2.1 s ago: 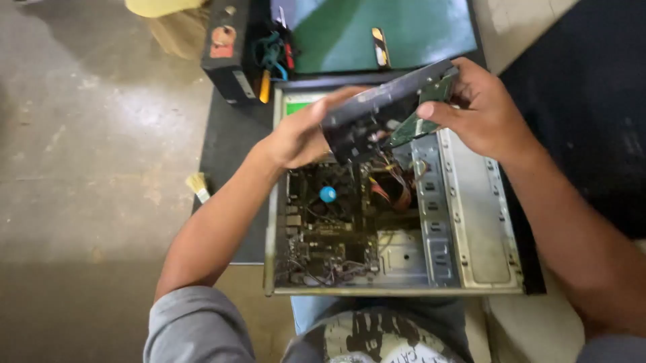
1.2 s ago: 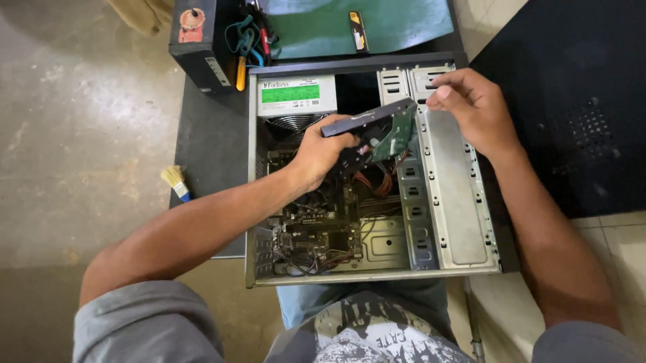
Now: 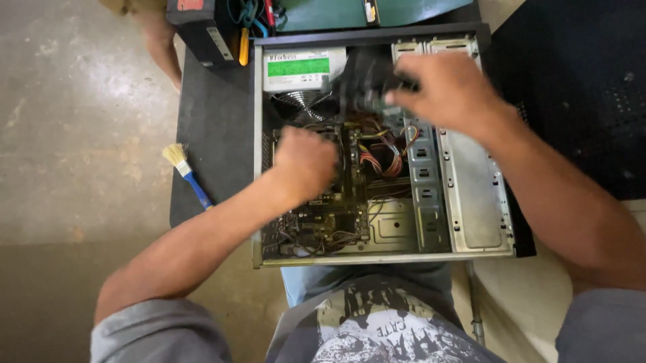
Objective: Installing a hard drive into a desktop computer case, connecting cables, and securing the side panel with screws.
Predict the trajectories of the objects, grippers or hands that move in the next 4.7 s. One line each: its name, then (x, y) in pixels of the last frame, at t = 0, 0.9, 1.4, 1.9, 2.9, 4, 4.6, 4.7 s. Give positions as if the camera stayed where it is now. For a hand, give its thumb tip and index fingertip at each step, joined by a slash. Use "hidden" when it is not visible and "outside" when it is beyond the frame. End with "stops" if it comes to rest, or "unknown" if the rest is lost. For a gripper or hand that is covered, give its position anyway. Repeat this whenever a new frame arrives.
black hard drive with green circuit board: (376, 83) (386, 59) (378, 65) (377, 67) (386, 55) (456, 22) stops
multicolored power cable with black connector: (386, 156) (398, 157) (397, 142) (397, 144) (385, 154) (385, 131) (395, 118) (396, 119)
left hand: (333, 176)/(310, 165) (403, 156)/(404, 129) (396, 169)/(407, 150) (391, 170)/(403, 157) (382, 146)/(388, 148) (410, 81)/(415, 84) (410, 82)/(413, 77) (408, 75)/(411, 74)
right hand: (394, 103)/(396, 89) (396, 69)/(406, 60) (388, 82)/(390, 61) (388, 84)/(402, 76) (398, 68)/(408, 60) (467, 15)/(468, 11) (474, 10)/(467, 12) (474, 11)/(465, 13)

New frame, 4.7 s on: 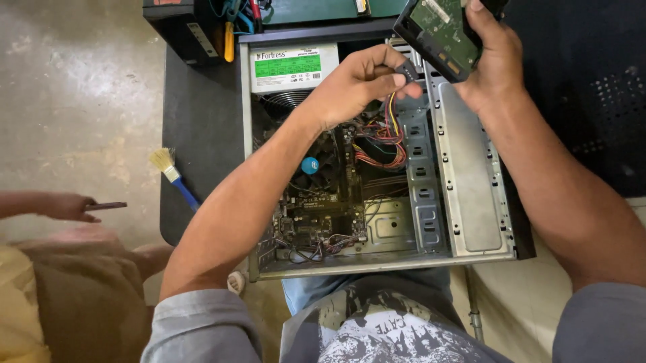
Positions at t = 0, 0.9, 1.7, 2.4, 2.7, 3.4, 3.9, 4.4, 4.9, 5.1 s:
black hard drive with green circuit board: (452, 23) (445, 23) (446, 23) (440, 24) (446, 18) (344, 101) (390, 70) (405, 69) (394, 128) (392, 131)
multicolored power cable with black connector: (392, 126) (394, 127) (391, 129) (383, 130) (387, 128) (402, 201) stops
left hand: (403, 79)/(406, 77) (415, 83)/(421, 80) (411, 81)/(415, 77) (408, 79)/(405, 89) (412, 76)/(408, 88) (315, 100)/(292, 30) (365, 87)/(315, 31) (381, 120)/(378, 68) (352, 150)/(364, 132) (346, 148)/(361, 133)
right hand: (471, 7)/(460, 8) (465, 11)/outside (463, 12)/outside (462, 14)/outside (464, 11)/outside (354, 119)/(360, 93) (393, 85)/(405, 54) (409, 97)/(418, 64) (469, 57)/(479, 48) (461, 65)/(471, 50)

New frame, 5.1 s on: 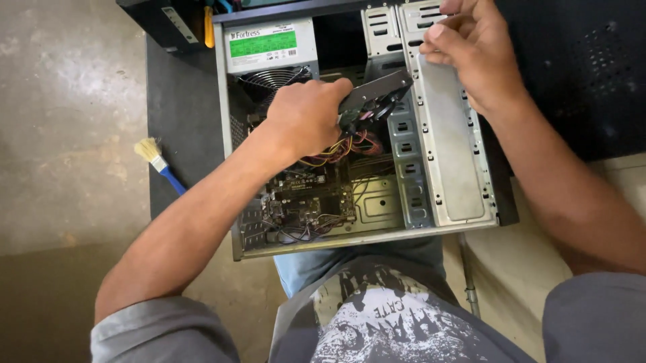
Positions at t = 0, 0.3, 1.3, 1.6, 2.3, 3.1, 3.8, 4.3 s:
black hard drive with green circuit board: (368, 103) (370, 107) (387, 126) (368, 138) (368, 138) (373, 135) (390, 129) (395, 136)
multicolored power cable with black connector: (339, 151) (339, 151) (323, 124) (320, 119) (322, 124) (327, 122) hidden hidden
left hand: (323, 122)/(339, 106) (323, 126)/(338, 116) (378, 153)/(386, 125) (329, 171)/(323, 158) (341, 162)/(340, 158) (352, 164)/(353, 177) (383, 141)/(401, 122) (383, 145)/(401, 130)
right hand: (434, 29)/(443, 13) (433, 30)/(441, 17) (412, 52)/(414, 37) (385, 157)/(359, 119) (386, 145)/(386, 121) (384, 153)/(379, 119) (453, 81)/(482, 40) (456, 73)/(481, 34)

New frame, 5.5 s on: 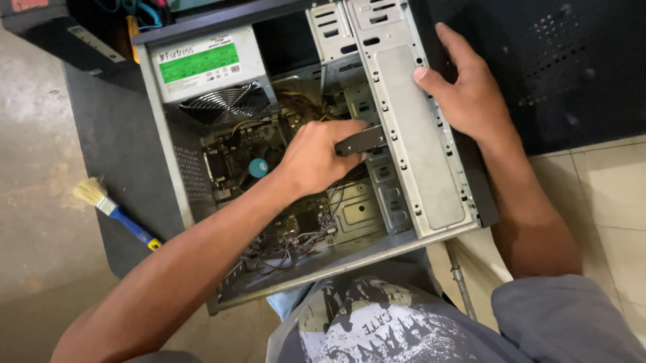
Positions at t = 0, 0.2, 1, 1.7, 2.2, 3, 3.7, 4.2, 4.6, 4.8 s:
black hard drive with green circuit board: (361, 143) (364, 145) (360, 133) (362, 135) (366, 140) (347, 155) (336, 145) (339, 139) (358, 138) (361, 135)
left hand: (361, 157)/(370, 135) (355, 154)/(374, 132) (361, 149)/(370, 124) (362, 152)/(357, 141) (358, 157)/(369, 116) (335, 147)/(362, 120) (293, 177)/(331, 117) (319, 160)/(331, 112) (362, 160)/(361, 134) (355, 155)/(364, 139)
right hand: (421, 71)/(441, 26) (421, 71)/(442, 26) (422, 69)/(442, 25) (422, 69)/(441, 26) (403, 83)/(409, 39) (363, 160)/(340, 147) (361, 139)/(343, 133) (357, 152)/(346, 124) (373, 135)/(359, 99) (445, 49)/(449, 24)

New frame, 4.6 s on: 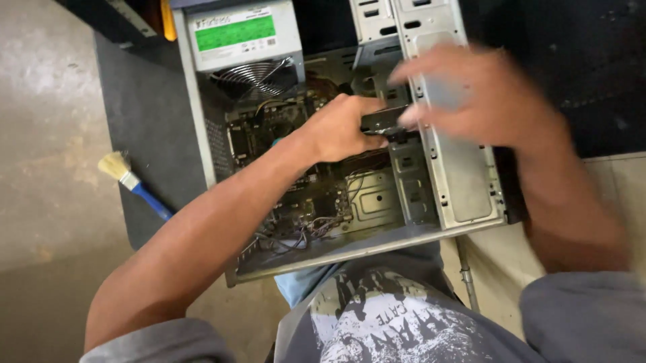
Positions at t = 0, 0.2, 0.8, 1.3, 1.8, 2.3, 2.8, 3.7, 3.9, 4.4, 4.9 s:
black hard drive with green circuit board: (386, 123) (388, 121) (384, 127) (382, 126) (384, 119) (389, 108) (384, 106) (378, 98) (383, 104) (392, 92) (392, 94)
left hand: (388, 146)/(389, 120) (381, 140)/(391, 125) (383, 140)/(392, 124) (383, 138)/(384, 125) (382, 133)/(383, 122) (393, 126)/(393, 116) (376, 127)/(383, 115) (368, 115)/(383, 95) (369, 115)/(391, 97) (400, 106)/(410, 87) (407, 106)/(417, 75)
right hand: (406, 118)/(396, 79) (488, 35)/(495, 10) (468, 55)/(483, 12) (470, 55)/(485, 10) (467, 55)/(483, 11) (468, 54)/(484, 10) (467, 56)/(483, 11) (466, 55)/(483, 11) (467, 56)/(484, 13) (466, 55)/(483, 12) (479, 46)/(485, 11)

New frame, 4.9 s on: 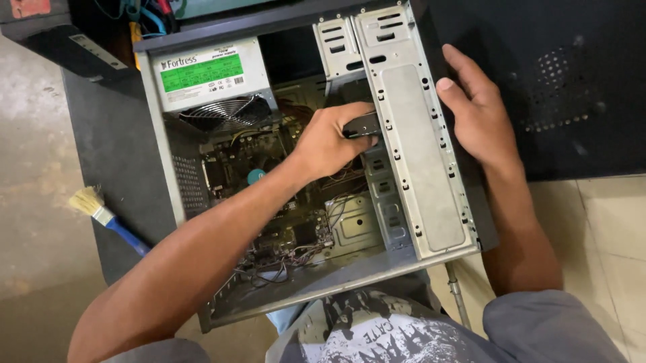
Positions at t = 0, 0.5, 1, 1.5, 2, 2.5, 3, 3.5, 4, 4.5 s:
multicolored power cable with black connector: (328, 189) (328, 189) (333, 172) (339, 174) (341, 171) (340, 168) hidden hidden hidden hidden
left hand: (377, 140)/(385, 110) (317, 164)/(315, 130) (362, 177)/(327, 122) (356, 167)/(328, 133) (316, 154)/(321, 142) (341, 157)/(324, 158) (371, 147)/(340, 107) (381, 141)/(387, 108) (375, 142)/(379, 107) (371, 148)/(346, 117)

